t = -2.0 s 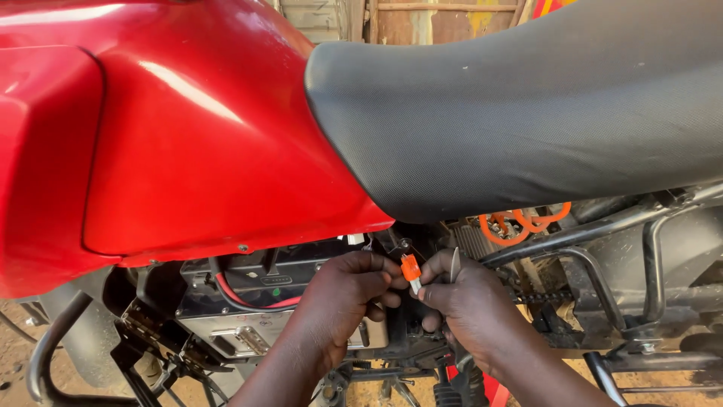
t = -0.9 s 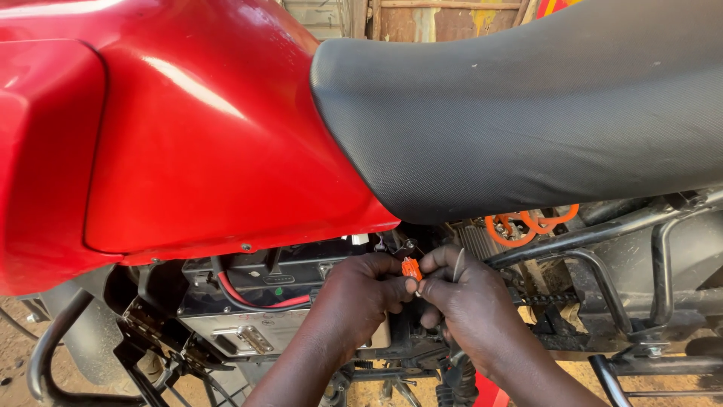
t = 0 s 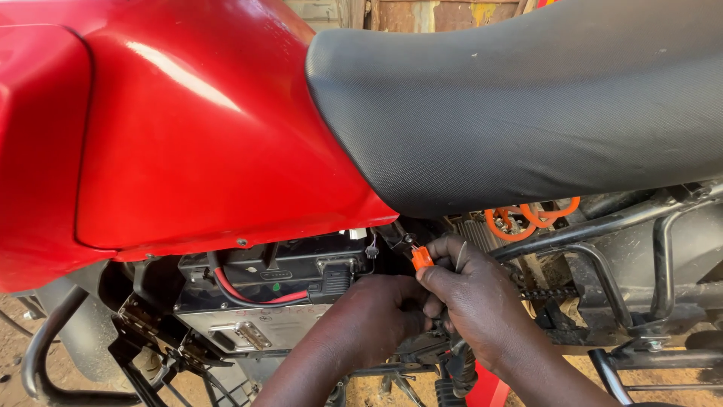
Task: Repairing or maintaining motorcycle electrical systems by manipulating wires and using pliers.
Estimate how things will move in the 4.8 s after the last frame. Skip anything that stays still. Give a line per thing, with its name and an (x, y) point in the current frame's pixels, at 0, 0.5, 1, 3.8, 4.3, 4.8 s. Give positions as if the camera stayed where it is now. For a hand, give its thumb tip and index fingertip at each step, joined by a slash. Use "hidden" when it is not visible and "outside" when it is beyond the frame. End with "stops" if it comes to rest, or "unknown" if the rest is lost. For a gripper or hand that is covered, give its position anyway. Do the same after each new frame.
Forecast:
left hand: (422, 321)/(428, 318) (402, 274)/(407, 280) (398, 254)/(406, 237) (405, 247)/(391, 244) (406, 265)/(393, 249) (391, 283)/(369, 265)
right hand: (423, 270)/(416, 269) (435, 252)/(428, 251) (433, 256)/(426, 258) unknown

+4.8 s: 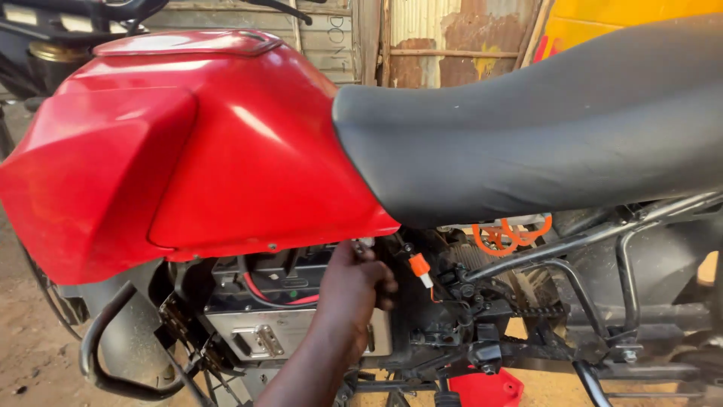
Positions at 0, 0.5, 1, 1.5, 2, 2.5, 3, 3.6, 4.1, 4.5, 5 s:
orange wire connector with white plug: (419, 266) (419, 266) (426, 242) (415, 242) stops
orange and grey handled pliers: hidden (440, 327) (502, 317) (493, 323) (491, 323) (477, 298) (461, 278) stops
left hand: (384, 275)/(366, 261) (367, 294)/(379, 278) (441, 317)/(437, 244) (432, 300)/(434, 274) (489, 331)/(485, 308) (465, 312)/(457, 286) (453, 305)/(443, 275) (447, 310)/(444, 272) stops
right hand: outside/(649, 356) outside/(477, 398) (514, 357)/(491, 353) (499, 376)/(482, 355) (499, 390)/(485, 367) (504, 353)/(470, 316) (484, 311)/(464, 280) (489, 314)/(471, 291) (482, 314)/(462, 279) (477, 309)/(464, 278) (459, 301)/(464, 278)

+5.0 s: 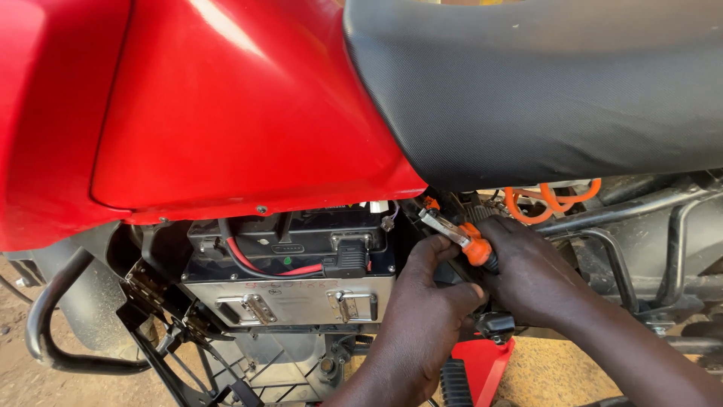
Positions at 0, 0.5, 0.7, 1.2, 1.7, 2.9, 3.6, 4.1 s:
left hand: (477, 293)/(471, 242) (476, 286)/(467, 240) (475, 285)/(465, 236) (476, 289)/(468, 238) (480, 289)/(471, 239) (484, 275)/(475, 254) (479, 267)/(481, 257) (484, 253)/(480, 265)
right hand: (471, 272)/(477, 247) (466, 265)/(461, 234) (463, 260)/(454, 232) (468, 262)/(469, 253) (468, 262)/(473, 257) (483, 279)/(478, 247) (478, 277)/(474, 249) (492, 278)/(468, 233)

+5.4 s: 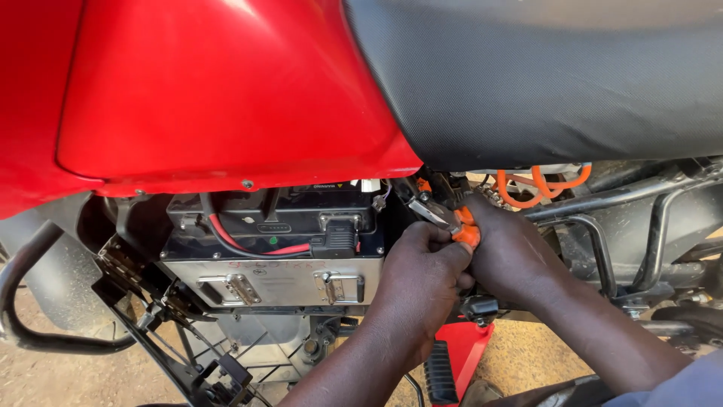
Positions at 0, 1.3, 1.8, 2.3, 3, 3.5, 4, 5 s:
orange and grey handled pliers: (464, 231) (464, 232) (472, 263) (381, 288) (343, 231) (342, 223) (346, 224) (342, 230)
left hand: (464, 248)/(458, 244) (406, 227)/(409, 196) (407, 240)/(407, 197) (361, 236)/(388, 186) (290, 341)/(295, 216) (277, 286)/(295, 201) (313, 281)/(296, 231) (293, 262)/(295, 234)
right hand: (458, 237)/(464, 241) (470, 248)/(455, 202) (474, 309)/(447, 259) (346, 320)/(343, 278) (321, 231)/(333, 209) (322, 222)/(325, 204) (315, 218)/(319, 208) (327, 211)/(334, 198)

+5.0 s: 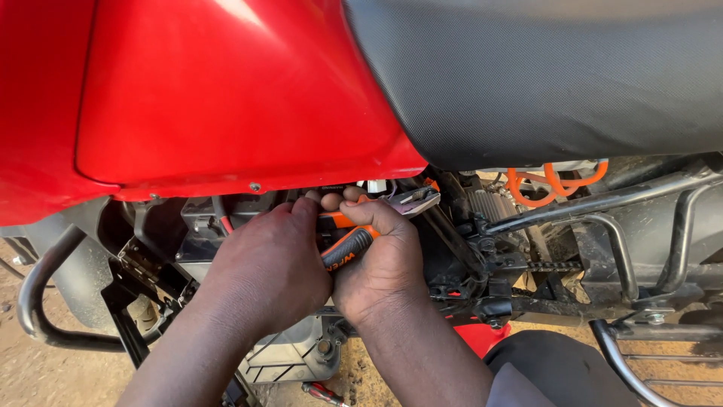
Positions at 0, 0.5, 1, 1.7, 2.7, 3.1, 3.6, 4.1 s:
orange and grey handled pliers: (360, 228) (363, 228) (378, 271) (433, 310) (451, 254) (432, 288) (429, 292) (431, 312)
left hand: (313, 260)/(314, 233) (310, 252)/(312, 232) (349, 270)/(346, 266) (431, 239)/(438, 197) (418, 226)/(424, 195) (421, 239)/(430, 197) (405, 233)/(394, 261) (417, 209)/(403, 193)
right hand: (346, 210)/(352, 196) (350, 207)/(352, 196) (365, 268)/(366, 236) (406, 273)/(396, 271) (428, 297)/(425, 255) (418, 305)/(408, 273) (418, 310)/(400, 278) (410, 309)/(398, 289)

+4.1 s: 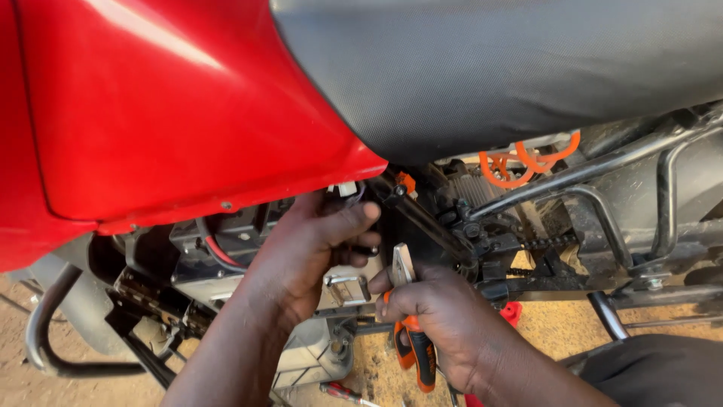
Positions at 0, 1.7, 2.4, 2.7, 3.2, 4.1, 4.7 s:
left hand: (375, 212)/(365, 196) (361, 213)/(351, 186) (362, 206)/(363, 198) (361, 197)/(365, 202) (376, 192)/(374, 184) (379, 204)/(375, 193) (390, 200)/(388, 194)

